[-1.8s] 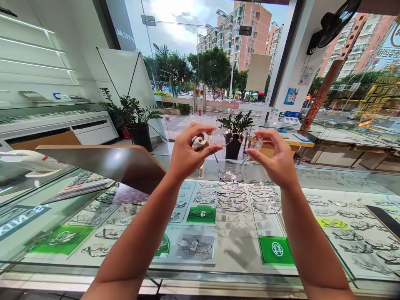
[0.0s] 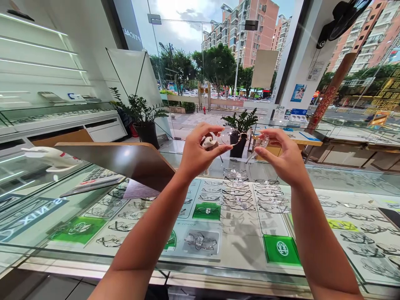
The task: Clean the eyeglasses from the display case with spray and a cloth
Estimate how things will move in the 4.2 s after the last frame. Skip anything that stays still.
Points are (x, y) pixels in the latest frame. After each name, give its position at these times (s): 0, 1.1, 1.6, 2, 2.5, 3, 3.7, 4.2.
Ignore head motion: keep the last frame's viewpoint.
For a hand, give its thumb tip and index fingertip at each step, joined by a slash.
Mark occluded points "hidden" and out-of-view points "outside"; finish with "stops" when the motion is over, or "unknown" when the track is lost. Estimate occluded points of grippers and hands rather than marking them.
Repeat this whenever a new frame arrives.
beige cleaning cloth: (209, 142) (210, 144) (210, 144) (212, 145) (213, 144) (216, 146) stops
left hand: (234, 147)/(226, 133) (234, 147)/(226, 130) (232, 145)/(225, 126) (233, 144)/(225, 123) (230, 140)/(223, 121) (233, 143)/(222, 123) stops
right hand: (255, 149)/(260, 134) (255, 147)/(259, 132) (255, 145)/(262, 129) (258, 144)/(262, 126) (255, 145)/(261, 124) (254, 145)/(258, 126) (268, 136)/(267, 120) (269, 134)/(264, 128)

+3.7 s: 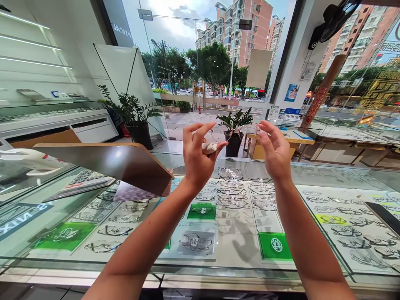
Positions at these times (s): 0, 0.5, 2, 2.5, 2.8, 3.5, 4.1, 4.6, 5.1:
thin gold-rimmed eyeglasses: (234, 133) (234, 132) (234, 144) (234, 147) (234, 148) (232, 140) (235, 153) (253, 167) (260, 172)
beige cleaning cloth: (210, 148) (207, 148) (219, 151) (220, 153) (219, 153) (221, 155) (224, 155) (255, 164) (241, 171)
left hand: (229, 145)/(216, 125) (227, 148)/(214, 126) (233, 151)/(234, 134) (236, 156)/(234, 138) (238, 160)/(234, 140) (242, 153)/(240, 154) (239, 155)/(232, 160) (252, 168)/(250, 169) (261, 172)/(261, 168)
right hand: (260, 135)/(259, 119) (261, 133)/(256, 128) (246, 148)/(244, 149) (246, 151)/(244, 155) (246, 153)/(245, 158) (241, 147)/(236, 148) (264, 159)/(267, 167) (288, 166)/(299, 177) (288, 166)/(297, 177)

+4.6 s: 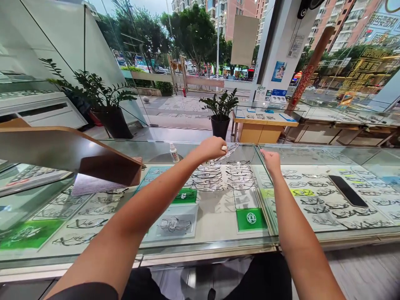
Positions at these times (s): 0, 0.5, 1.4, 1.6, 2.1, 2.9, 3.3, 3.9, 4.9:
thin gold-rimmed eyeglasses: (229, 152) (239, 156) (208, 160) stops
dark thin-framed eyeglasses: (208, 187) (208, 187) (208, 187) (208, 187) (211, 188) (204, 159) (203, 159) (205, 160) (207, 159)
beige cleaning cloth: (223, 148) (208, 157) (183, 171) (169, 186) (152, 183) stops
left hand: (224, 153)/(223, 154) (238, 156)/(239, 153) (190, 176)/(187, 177) (181, 184)/(179, 181) (208, 190)/(206, 189) (199, 162)/(199, 165) (197, 161)/(198, 165) (200, 163)/(200, 167) (200, 164)/(199, 168)
right hand: (260, 149)/(270, 159) (262, 149)/(269, 159) (259, 155)/(266, 162) (258, 156)/(265, 163) (260, 156)/(267, 163) (208, 155)/(221, 167) (204, 167)/(213, 174) (201, 169)/(205, 171) (221, 158)/(222, 152)

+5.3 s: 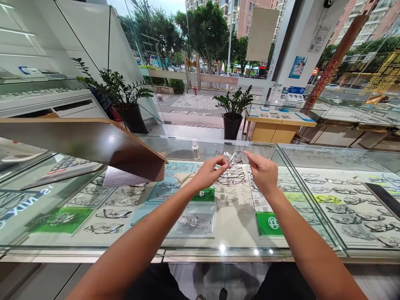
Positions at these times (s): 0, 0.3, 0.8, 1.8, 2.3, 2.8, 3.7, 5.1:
small spray bottle: (196, 150) (196, 150) (196, 150) (196, 150) (196, 150) (196, 150) (205, 158) (221, 173)
left hand: (230, 165)/(228, 170) (230, 163)/(228, 168) (230, 162)/(229, 167) (227, 159)/(225, 164) (233, 163)/(234, 167) (199, 148)/(190, 140) (200, 139)/(207, 165) (235, 172)/(217, 182)
right hand: (251, 158)/(244, 152) (249, 159)/(245, 152) (239, 166)/(234, 161) (231, 170)/(230, 160) (229, 172)/(227, 168) (234, 169)/(230, 170) (238, 165)/(230, 168) (239, 163)/(231, 170)

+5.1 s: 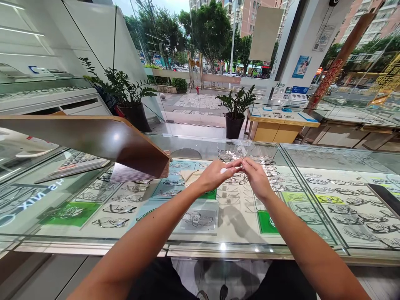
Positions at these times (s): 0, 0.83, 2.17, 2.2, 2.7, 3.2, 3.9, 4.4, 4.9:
dark thin-framed eyeglasses: (239, 163) (238, 162) (236, 162) (236, 163) (236, 164) (237, 163) (236, 170) stops
beige cleaning cloth: (189, 177) (189, 177) (194, 179) (194, 178) (199, 166) (202, 160) (226, 163) (227, 162) (233, 156)
small spray bottle: (224, 170) (196, 144) (194, 148) stops
left hand: (238, 169)/(220, 179) (201, 144)/(201, 144) (207, 184)/(204, 179) (206, 183)/(203, 179) (201, 160)/(202, 158) (204, 146)/(203, 151) (222, 152)/(221, 157) (223, 151)/(218, 156) (226, 150)/(226, 156)
right hand: (243, 160)/(234, 167) (248, 156)/(237, 161) (244, 159)/(234, 163) (244, 159)/(234, 163) (243, 160)/(234, 164) (243, 159)/(234, 165) (238, 164)/(228, 172) (237, 166)/(228, 175) (235, 166)/(227, 174)

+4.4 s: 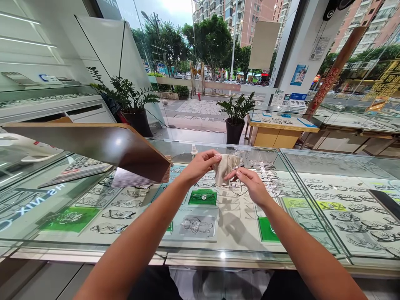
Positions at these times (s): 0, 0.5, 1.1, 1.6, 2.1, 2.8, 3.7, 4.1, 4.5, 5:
beige cleaning cloth: (226, 168) (230, 163) (225, 168) (238, 165) (235, 164) (233, 166) stops
left hand: (223, 156)/(218, 162) (226, 156)/(226, 162) (231, 163)/(229, 167) (238, 167)/(233, 172) (230, 160)/(231, 169) (236, 170)/(235, 167) (237, 172)/(232, 165) (230, 160)/(228, 169) (236, 169)/(232, 169) (235, 173)/(235, 165)
right hand: (236, 171)/(227, 180) (234, 171)/(227, 179) (232, 173)/(224, 180) (234, 175)/(224, 179) (236, 172)/(229, 180) (234, 176)/(229, 182) (231, 180)/(227, 172) (232, 176)/(230, 187) (232, 178)/(227, 183) (236, 175)/(231, 180)

